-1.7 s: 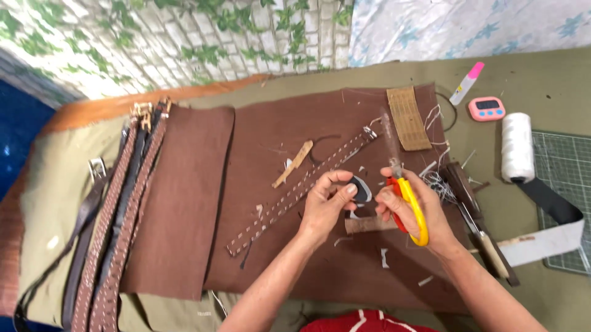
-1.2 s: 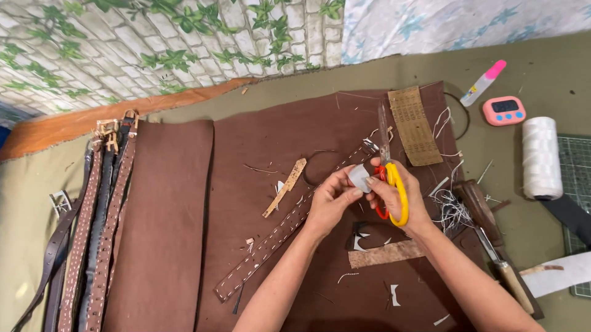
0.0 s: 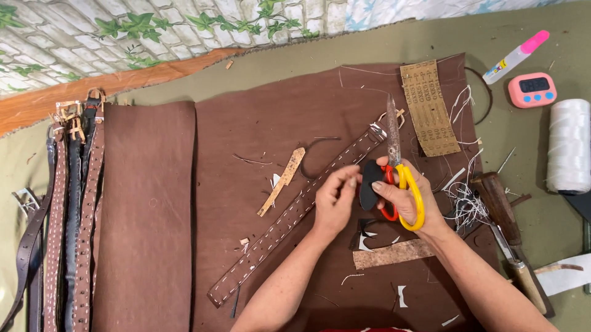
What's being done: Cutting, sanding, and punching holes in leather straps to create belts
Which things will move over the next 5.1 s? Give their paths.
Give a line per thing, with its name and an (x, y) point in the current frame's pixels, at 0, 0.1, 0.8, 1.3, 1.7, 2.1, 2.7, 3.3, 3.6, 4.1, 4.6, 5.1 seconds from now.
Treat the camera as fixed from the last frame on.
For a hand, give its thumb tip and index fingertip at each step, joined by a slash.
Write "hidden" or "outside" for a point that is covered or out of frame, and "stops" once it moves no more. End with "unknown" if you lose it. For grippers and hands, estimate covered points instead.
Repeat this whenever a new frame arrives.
scissors with yellow and red handles: (397, 168) (394, 172) (369, 189) (370, 186) (381, 150) (362, 165) (365, 167) (364, 169) (363, 168) (362, 170) (366, 166) (368, 166)
black oval patch with white backing: (370, 184) (367, 188) (328, 162) (318, 145) (314, 115) (306, 116) (313, 123) (314, 124) (313, 124) (312, 125) (322, 129) (320, 132)
left hand: (351, 180)/(357, 167) (351, 177)/(361, 171) (327, 164)/(317, 149) (315, 147)/(317, 147) (312, 116)/(312, 111) (317, 121)/(307, 112) (326, 130)/(316, 115) (326, 132)/(316, 110) (325, 132)/(316, 109) (324, 132)/(315, 112) (335, 136)/(327, 124) (324, 128)/(325, 134)
right hand: (373, 187)/(379, 164) (369, 191)/(374, 168) (367, 202)/(356, 182) (363, 208)/(358, 177) (371, 171)/(368, 138) (344, 193)/(359, 143) (344, 196)/(361, 149) (346, 195)/(360, 149) (345, 194)/(357, 153) (343, 201)/(359, 147) (346, 195)/(363, 145) (348, 195)/(365, 147)

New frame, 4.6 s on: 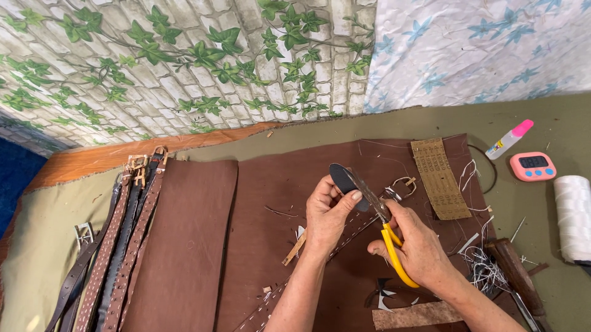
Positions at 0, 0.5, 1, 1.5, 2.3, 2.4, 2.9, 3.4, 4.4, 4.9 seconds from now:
scissors with yellow and red handles: (386, 222) (387, 222) (385, 223) (384, 224) (384, 223) (384, 223) (395, 215) (423, 202) (385, 224) (384, 224)
black oval patch with white backing: (348, 186) (346, 189) (351, 194) (350, 193) (350, 193) (350, 193) (347, 190) (376, 206) (341, 180) (352, 189)
left hand: (359, 193)/(352, 183) (349, 186)/(350, 191) (355, 190)/(357, 194) (355, 190)/(357, 191) (355, 189)/(357, 193) (355, 189)/(357, 192) (351, 186)/(351, 191) (382, 209)/(376, 201) (343, 185)/(334, 175) (358, 191)/(352, 186)
right hand: (368, 248)/(383, 203) (370, 248)/(384, 205) (368, 248)/(381, 207) (368, 248)/(380, 208) (367, 246)/(379, 213) (367, 246)/(378, 214) (380, 234)/(386, 201) (397, 222)/(404, 191) (365, 249)/(384, 201) (365, 246)/(382, 203)

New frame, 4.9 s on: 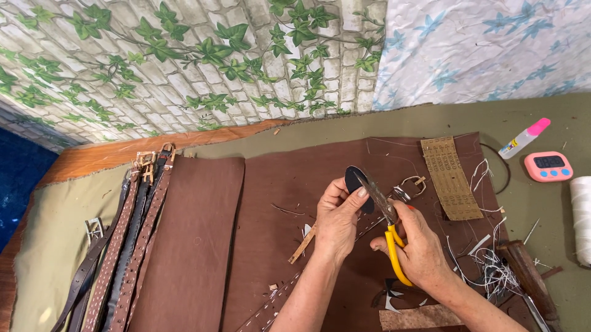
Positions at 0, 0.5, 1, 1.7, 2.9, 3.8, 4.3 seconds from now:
scissors with yellow and red handles: (392, 224) (392, 223) (399, 217) (398, 222) (395, 226) (415, 208) (430, 208)
black oval patch with white backing: (359, 188) (364, 191) (364, 192) (344, 192) (338, 199) (342, 195) (382, 207)
left hand: (365, 190)/(359, 185) (370, 192)/(363, 189) (370, 193)/(365, 183) (357, 187)/(358, 186) (352, 198)/(358, 197) (346, 185)/(348, 179) (375, 202)/(366, 196)
right hand: (372, 246)/(390, 203) (373, 243)/(391, 203) (381, 238)/(392, 201) (384, 247)/(392, 201) (382, 246)/(389, 204) (402, 226)/(403, 192) (407, 227)/(411, 199)

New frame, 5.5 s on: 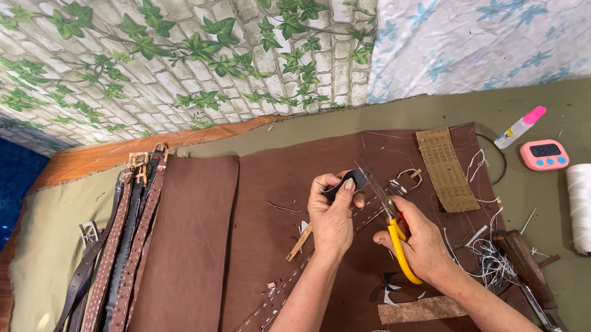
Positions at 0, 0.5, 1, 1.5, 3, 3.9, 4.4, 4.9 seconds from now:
scissors with yellow and red handles: (392, 219) (392, 217) (395, 215) (394, 217) (487, 232) (494, 242) stops
black oval patch with white backing: (346, 184) (347, 183) (348, 181) (349, 181) (404, 250) stops
wide tan leather strip: (424, 310) (424, 310) (424, 310) (424, 310) (424, 310) (418, 316) (394, 292) (391, 288)
sandpaper sheet: (445, 170) (445, 170) (445, 170) (445, 170) (445, 170) (445, 170) (445, 170) (434, 166)
narrow pointed tan strip: (299, 243) (299, 243) (299, 243) (299, 243) (311, 215) (364, 245) (312, 221) (308, 230)
left hand: (349, 184)/(337, 184) (349, 184)/(337, 184) (347, 182)/(335, 182) (347, 182)/(336, 185) (309, 229)/(302, 221) (368, 267)/(368, 258) (305, 241)/(307, 238) (366, 285)/(362, 262)
right hand: (374, 239)/(387, 202) (374, 234)/(383, 201) (389, 227)/(378, 206) (384, 231)/(378, 208) (485, 254)/(495, 227) (441, 331)/(439, 316) (409, 289)/(411, 272) (425, 178)/(447, 157)

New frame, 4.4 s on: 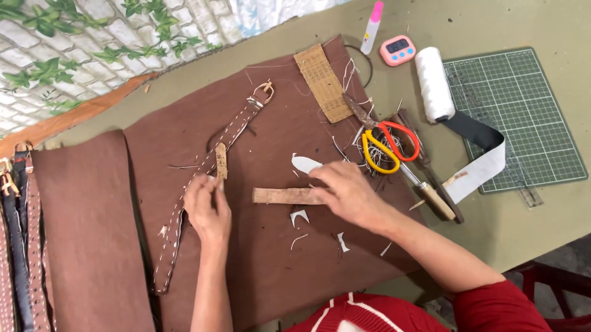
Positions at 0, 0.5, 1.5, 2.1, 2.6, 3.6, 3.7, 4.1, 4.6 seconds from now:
wide tan leather strip: (291, 196) (297, 196) (245, 170) (267, 167) (269, 167) (268, 169) (269, 164) (258, 166) (263, 169)
sandpaper sheet: (324, 83) (317, 83) (332, 72) (284, 110) (266, 162) (273, 136) (278, 132) (307, 156) (339, 137)
thin black offcut: (306, 194) (306, 194) (306, 194) (306, 194) (306, 194) (306, 194) (306, 194) (306, 194) (323, 193)
left hand: (218, 188)/(218, 184) (283, 206)/(274, 188) (246, 192)/(242, 180) (264, 198)/(262, 187) (267, 199)/(265, 192) (266, 200)/(263, 191) (266, 199)/(263, 192) (266, 190)/(243, 170) (319, 207)/(300, 215)
right hand: (311, 192)/(310, 177) (314, 98)/(328, 73) (352, 75)/(343, 55) (312, 129)/(296, 109) (309, 178)/(283, 167) (314, 150)/(290, 137) (317, 146)/(296, 133) (328, 169)/(319, 160) (351, 154)/(342, 126)

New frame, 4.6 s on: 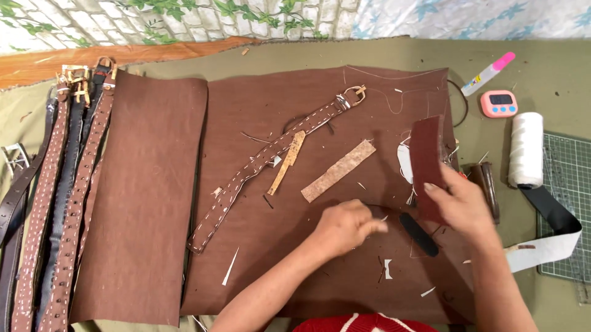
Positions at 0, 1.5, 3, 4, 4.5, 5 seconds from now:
sandpaper sheet: (428, 168) (339, 166) (321, 174) (361, 145) (362, 146) (340, 160)
thin black offcut: (377, 214) hidden hidden (356, 197) stops
left hand: (385, 228)/(359, 228) (324, 215)/(324, 202) (324, 216)/(324, 202) (325, 218)/(325, 204) (329, 219)/(319, 224) (322, 201)/(315, 184)
right hand: (430, 188)/(428, 158) (346, 197)/(343, 174) (325, 204)/(325, 178) (361, 172)/(367, 149) (361, 174)/(369, 149) (339, 188)/(341, 162)

